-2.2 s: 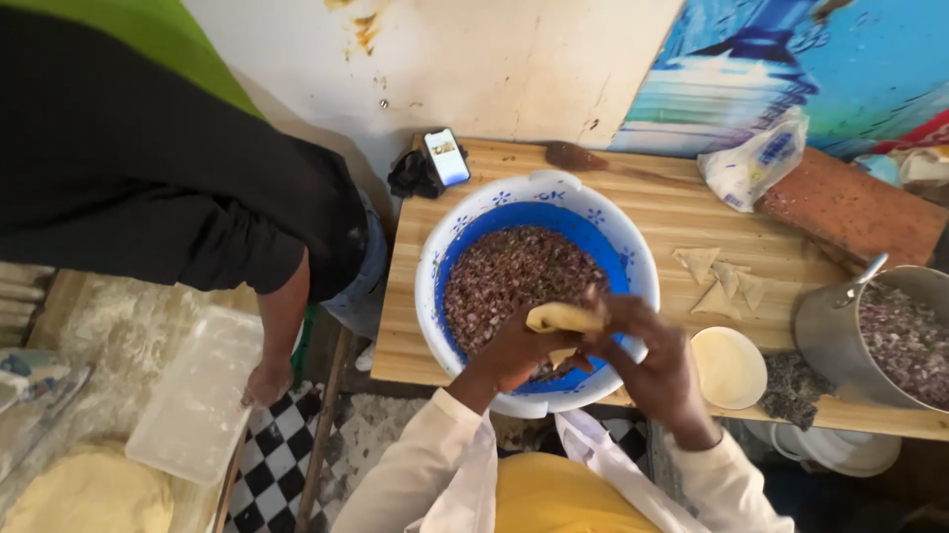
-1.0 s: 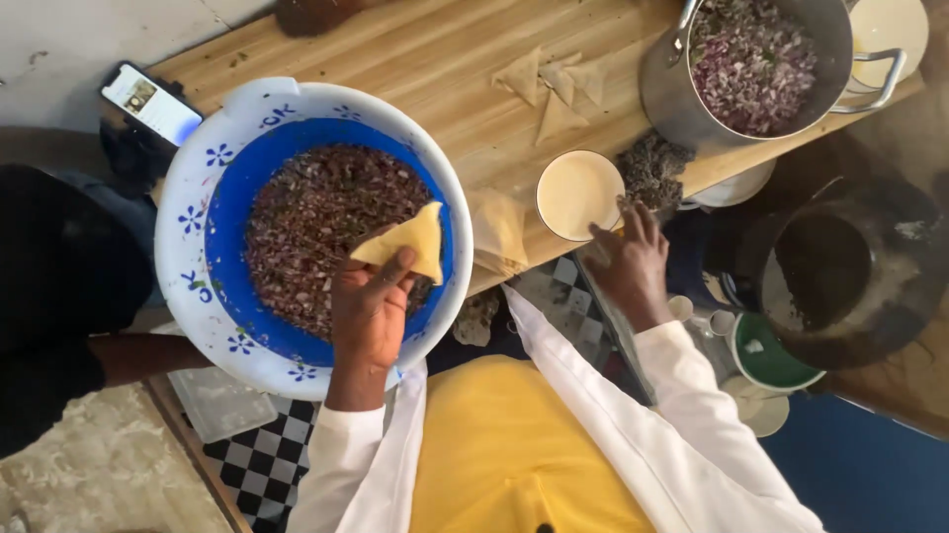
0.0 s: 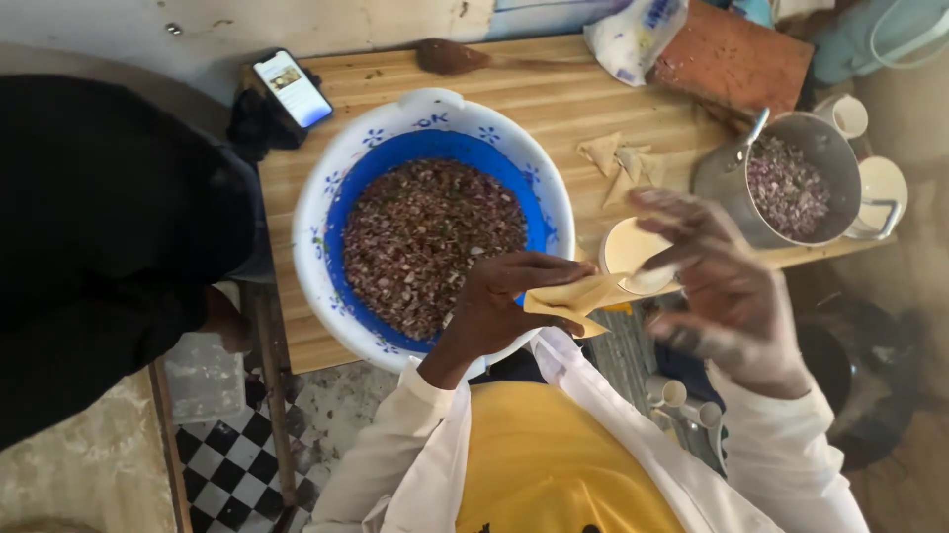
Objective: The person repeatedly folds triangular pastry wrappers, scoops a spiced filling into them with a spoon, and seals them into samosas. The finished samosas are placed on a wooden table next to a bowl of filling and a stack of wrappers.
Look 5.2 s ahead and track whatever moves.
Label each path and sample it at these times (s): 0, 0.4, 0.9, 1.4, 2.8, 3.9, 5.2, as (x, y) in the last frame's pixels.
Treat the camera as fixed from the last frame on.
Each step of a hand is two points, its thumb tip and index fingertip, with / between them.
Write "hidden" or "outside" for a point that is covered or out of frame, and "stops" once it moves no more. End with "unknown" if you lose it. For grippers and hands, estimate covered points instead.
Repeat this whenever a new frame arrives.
triangular pastry wrapper: (575, 299) (473, 246) (659, 279) hidden (616, 147) stops
triangular pastry wrapper: hidden hidden hidden hidden (468, 248) (405, 302) (355, 294)
small metal spoon: hidden hidden hidden hidden hidden (460, 288) (448, 303)
left hand: (580, 331)/(586, 272) (466, 245)/(475, 232) (639, 294)/(643, 251) (718, 176)/(722, 157) (468, 271)/(469, 218) (458, 337)/(415, 230) (394, 334)/(360, 254)
right hand: (642, 332)/(636, 274) (482, 305)/(494, 273) (657, 308)/(692, 267) (736, 276)/(781, 239) (520, 225)/(516, 201) (403, 226)/(383, 200) (509, 290)/(495, 283)

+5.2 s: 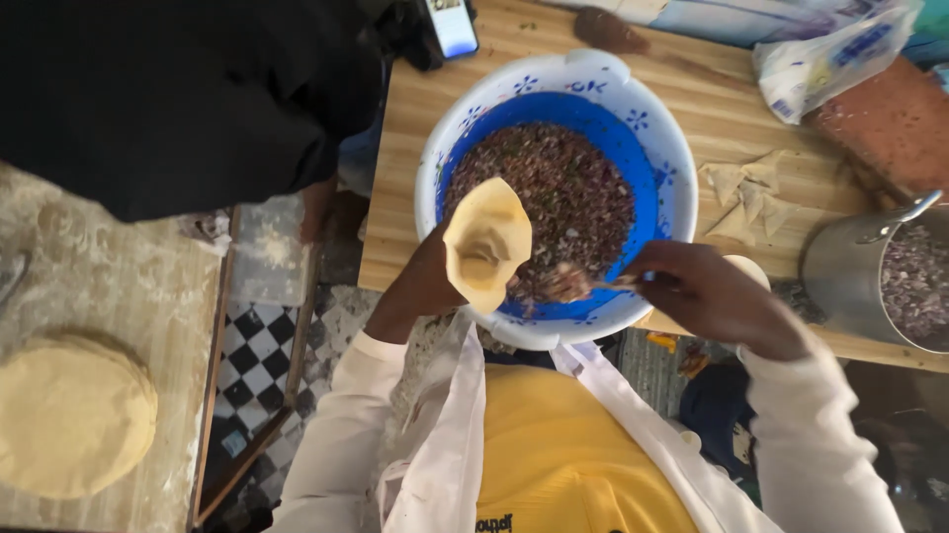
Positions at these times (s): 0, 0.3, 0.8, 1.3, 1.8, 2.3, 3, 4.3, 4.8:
triangular pastry wrapper: (486, 243) (554, 248) (563, 273) (507, 242) (561, 252) (593, 231) (609, 239) (627, 230) (610, 254)
small metal spoon: (590, 283) (638, 273) (626, 258) (617, 246) (651, 213) hidden hidden hidden hidden
left hand: (511, 294)/(504, 206) (557, 298)/(560, 201) (562, 317)/(568, 220) (524, 290)/(519, 198) (567, 308)/(573, 207) (610, 297)/(621, 237) (636, 278)/(654, 240) (677, 244)/(672, 216) (664, 262)/(661, 238)
right hand: (640, 288)/(626, 277) (673, 296)/(667, 276) (607, 275)/(603, 267) (667, 260)/(656, 248) (664, 258)/(668, 215) (673, 294)/(674, 251) (674, 255)/(729, 199) (714, 341)/(740, 318) (768, 315)/(808, 294)

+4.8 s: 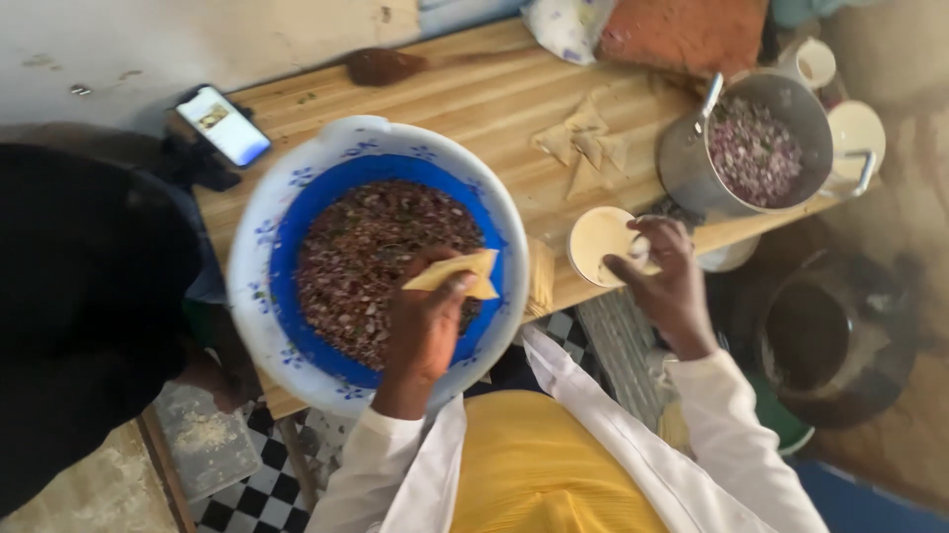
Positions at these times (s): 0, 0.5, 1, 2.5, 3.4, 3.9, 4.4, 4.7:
triangular pastry wrapper: (457, 274) (499, 303) (427, 270) (596, 120) stops
triangular pastry wrapper: hidden hidden hidden hidden (446, 272) (400, 269) (325, 301) (338, 335)
left hand: (467, 278)/(460, 255) (467, 364)/(453, 296) (369, 298)/(389, 259) (573, 202)/(566, 166) (443, 290)/(448, 253) (397, 281)/(371, 251) (353, 293)/(254, 255) (399, 376)/(331, 267)
right hand: (607, 264)/(627, 231) (471, 391)/(459, 334) (368, 358)/(366, 323) (539, 279)/(537, 261) (471, 246)/(461, 224) (408, 255)/(404, 227) (341, 276)/(309, 254) (299, 276)/(274, 260)

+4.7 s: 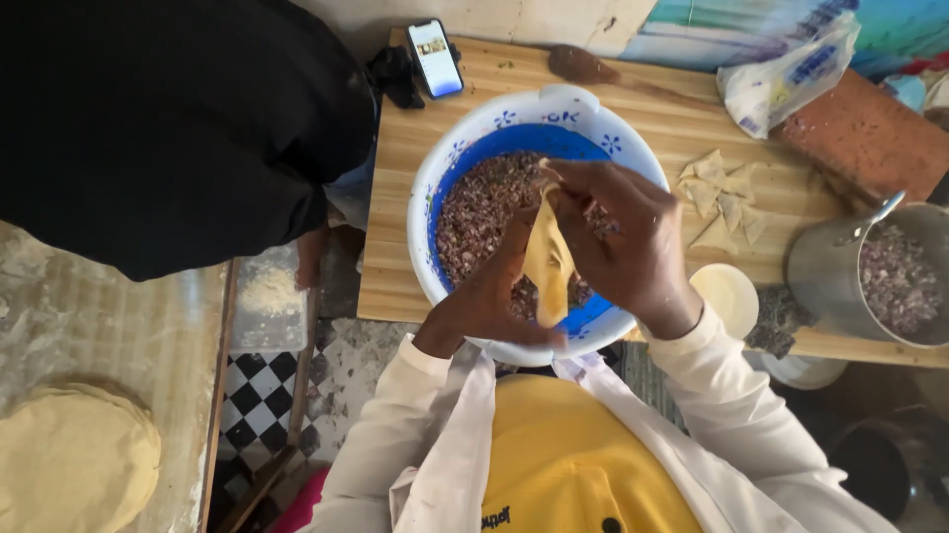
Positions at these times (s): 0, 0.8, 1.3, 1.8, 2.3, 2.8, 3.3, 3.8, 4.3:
triangular pastry wrapper: (547, 259) (520, 252) (521, 251) (520, 263) (503, 262) (499, 274) (492, 261) (533, 259) (543, 257)
small metal spoon: hidden hidden (577, 246) hidden hidden hidden (552, 314) (585, 259) (626, 238)
left hand: (564, 320)/(549, 202) (541, 294)/(522, 207) (543, 299)/(513, 199) (554, 295)/(544, 239) (530, 305)/(508, 226) (519, 319)/(501, 231) (507, 303)/(488, 219) (549, 297)/(533, 216) (561, 303)/(548, 215)
right hand: (562, 194)/(556, 171) (534, 202)/(538, 166) (576, 217)/(575, 177) (561, 219)/(566, 163) (569, 239)/(568, 225) (593, 275)/(577, 263) (582, 309)/(566, 299) (624, 281)/(623, 264) (635, 279)/(635, 250)

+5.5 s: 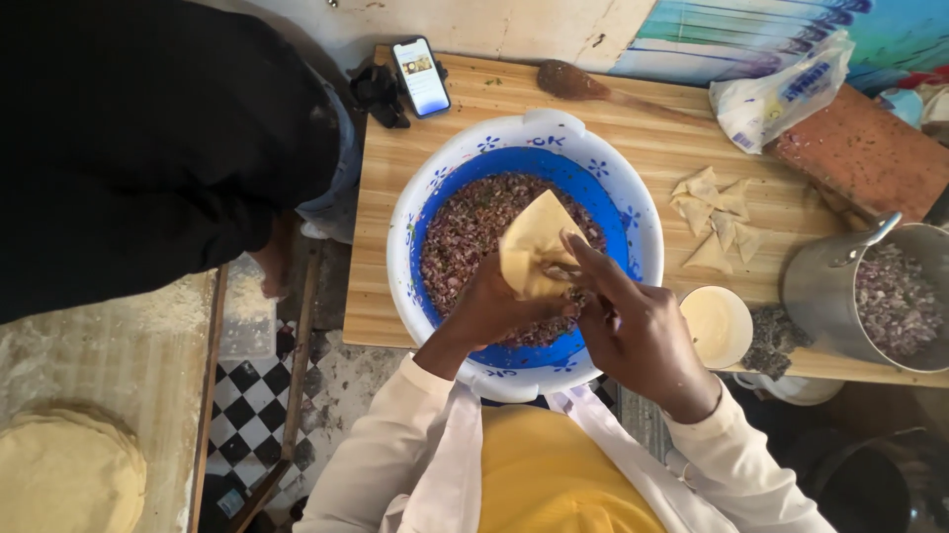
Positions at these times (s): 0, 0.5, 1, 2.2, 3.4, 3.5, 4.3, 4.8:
triangular pastry wrapper: (540, 247) (566, 280) (593, 303) (603, 270) (600, 263) (618, 272) (716, 224) (755, 206)
left hand: (566, 312)/(563, 271) (579, 305)/(594, 274) (613, 273)/(640, 245) (638, 282)/(636, 253) (589, 262)/(592, 229) (623, 275)/(621, 239) (793, 235)/(815, 217) (766, 301)/(779, 253)
right hand: (592, 304)/(574, 236) (598, 282)/(617, 236) (613, 312)/(629, 266) (726, 343)/(764, 328) (615, 325)/(657, 305) (640, 333)/(687, 290) (761, 349)/(772, 323) (646, 328)/(651, 314)

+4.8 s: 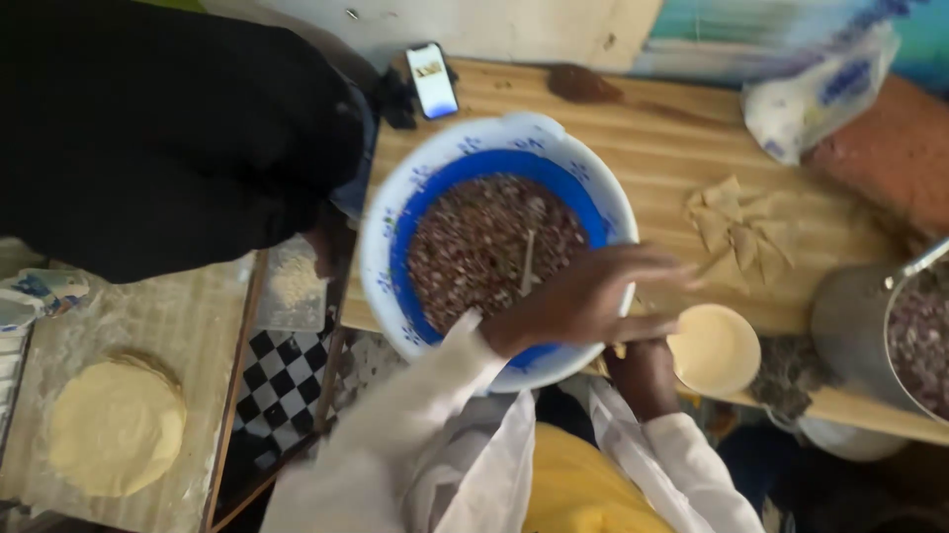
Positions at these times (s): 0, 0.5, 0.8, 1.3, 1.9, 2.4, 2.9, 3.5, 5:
triangular pastry wrapper: hidden (667, 187) (490, 263) (479, 267) (461, 262) (396, 296) (358, 270) (342, 276) (439, 259)
left hand: (668, 331)/(687, 278) (531, 327)/(555, 286) (480, 293)/(506, 253) (468, 280)/(481, 231) (457, 280)/(447, 213) (404, 367)/(423, 261) (384, 309)/(369, 246) (370, 314)/(356, 246) (451, 319)/(450, 274)
right hand: (608, 342)/(616, 328) (648, 234)/(648, 221) (542, 262)/(547, 238) (494, 272)/(500, 245) (474, 260)/(487, 234) (410, 231)/(409, 200) (504, 246)/(515, 242) (511, 292)/(500, 279) (445, 331)/(429, 290)

